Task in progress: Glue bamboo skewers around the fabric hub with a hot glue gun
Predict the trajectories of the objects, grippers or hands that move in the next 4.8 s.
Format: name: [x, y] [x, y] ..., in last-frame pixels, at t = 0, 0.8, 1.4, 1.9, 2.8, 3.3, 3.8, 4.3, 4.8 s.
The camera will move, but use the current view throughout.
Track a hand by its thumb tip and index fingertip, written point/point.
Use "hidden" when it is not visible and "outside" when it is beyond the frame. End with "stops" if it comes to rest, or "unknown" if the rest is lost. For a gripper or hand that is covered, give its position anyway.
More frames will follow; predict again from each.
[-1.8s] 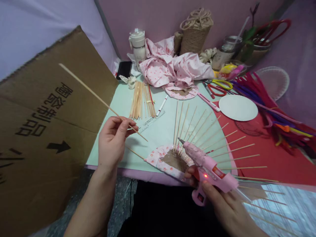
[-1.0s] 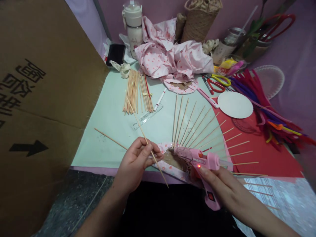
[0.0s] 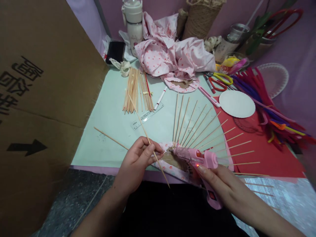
pink hot glue gun: [201, 162] [200, 159] [197, 156] [198, 154] [212, 188] [210, 183] [206, 182] [199, 180] [197, 179]
bamboo skewer: [149, 141] [149, 141] [149, 141] [149, 140] [158, 115] [164, 113] [163, 116] [166, 120] [167, 119]
left hand: [154, 144]/[154, 150] [155, 144]/[155, 150] [155, 143]/[156, 150] [155, 143]/[155, 150] [160, 113]/[157, 117] [168, 116]/[165, 118] [168, 118]/[165, 121] [170, 122]/[167, 124] [172, 123]/[167, 129]
right hand: [195, 163]/[209, 188] [195, 161]/[209, 184] [193, 157]/[206, 181] [192, 157]/[208, 182] [202, 200]/[190, 163] [201, 193]/[193, 157] [198, 193]/[188, 164] [194, 192]/[184, 170] [192, 190]/[183, 169]

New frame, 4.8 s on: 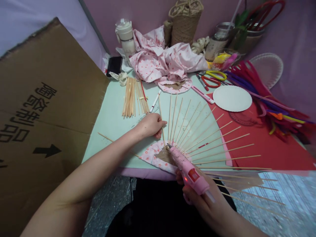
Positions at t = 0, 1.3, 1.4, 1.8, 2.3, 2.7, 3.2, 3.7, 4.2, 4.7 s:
pink hot glue gun: [188, 172] [176, 181] [175, 181] [174, 181] [173, 180] [172, 178] [171, 175] stops
right hand: [183, 183]/[175, 164] [179, 190]/[166, 163] [177, 189]/[167, 170] [174, 190]/[168, 173] [173, 192]/[168, 167] [172, 190]/[166, 162] [174, 189]/[165, 169] [175, 188]/[165, 163] [176, 188]/[165, 166] [178, 187]/[164, 157]

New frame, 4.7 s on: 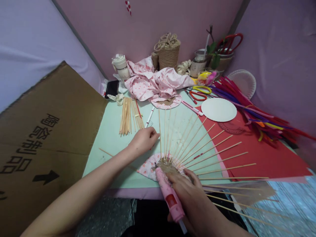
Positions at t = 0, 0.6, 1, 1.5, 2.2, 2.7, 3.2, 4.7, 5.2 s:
pink hot glue gun: [169, 194] [172, 196] [173, 203] [176, 199] [172, 201] [172, 200] [172, 199] stops
left hand: [159, 135]/[156, 141] [154, 146]/[167, 146] [158, 144]/[161, 139] [160, 146]/[164, 143] [162, 130]/[158, 135] [161, 135]/[160, 137] [162, 134]/[162, 135] stops
right hand: [176, 208]/[160, 174] [174, 209]/[162, 174] [172, 218]/[161, 177] [177, 213]/[164, 173] [172, 219]/[165, 194] [173, 217]/[164, 192] [175, 211]/[163, 187] [173, 213]/[163, 184] [171, 213]/[164, 190]

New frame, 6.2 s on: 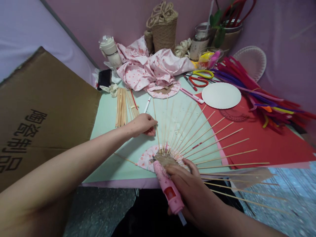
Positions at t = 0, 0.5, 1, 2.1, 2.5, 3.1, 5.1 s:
pink hot glue gun: [168, 187] [168, 187] [169, 189] [171, 190] [172, 188] [173, 188] [183, 161]
left hand: [157, 124]/[157, 127] [159, 127]/[157, 131] [157, 124]/[155, 128] [125, 115]/[124, 117] [128, 112]/[131, 112] [128, 113]/[131, 114] [128, 120]/[119, 114]
right hand: [169, 203]/[160, 177] [168, 203]/[160, 175] [171, 202]/[159, 174] [168, 200]/[157, 168] [168, 197]/[158, 165] [165, 200]/[162, 172] [177, 160]/[191, 179]

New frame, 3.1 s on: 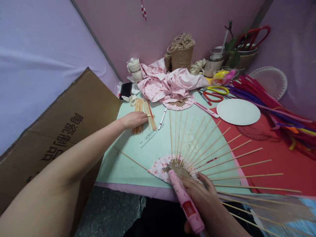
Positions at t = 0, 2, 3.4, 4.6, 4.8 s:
pink hot glue gun: [186, 201] [199, 172] [188, 166] [188, 161] [191, 165]
bamboo skewer: hidden [150, 130] [151, 125] stops
left hand: [144, 120]/[147, 122] [149, 127]/[142, 121] [151, 129]/[146, 124] stops
right hand: [177, 214]/[174, 182] [194, 169]/[207, 192] [181, 161]/[196, 187] [180, 163]/[196, 185] [183, 169]/[192, 186]

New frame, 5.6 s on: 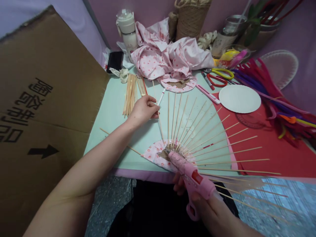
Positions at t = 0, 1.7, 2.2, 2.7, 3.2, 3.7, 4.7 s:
white marker pen: [161, 97] [144, 93] stops
clear plastic ruler: hidden [143, 116] [149, 111] stops
small tied bundle of skewers: [142, 86] [140, 86] [140, 93] stops
left hand: [159, 107]/[156, 102] [142, 105]/[140, 106] [163, 127]/[158, 133] [161, 130]/[162, 130] [162, 129]/[163, 127] stops
right hand: [187, 189]/[178, 188] [185, 195]/[171, 181] [186, 192]/[174, 183] [184, 191]/[174, 179] [183, 189]/[178, 187] [184, 191]/[173, 183] [183, 191]/[179, 188]

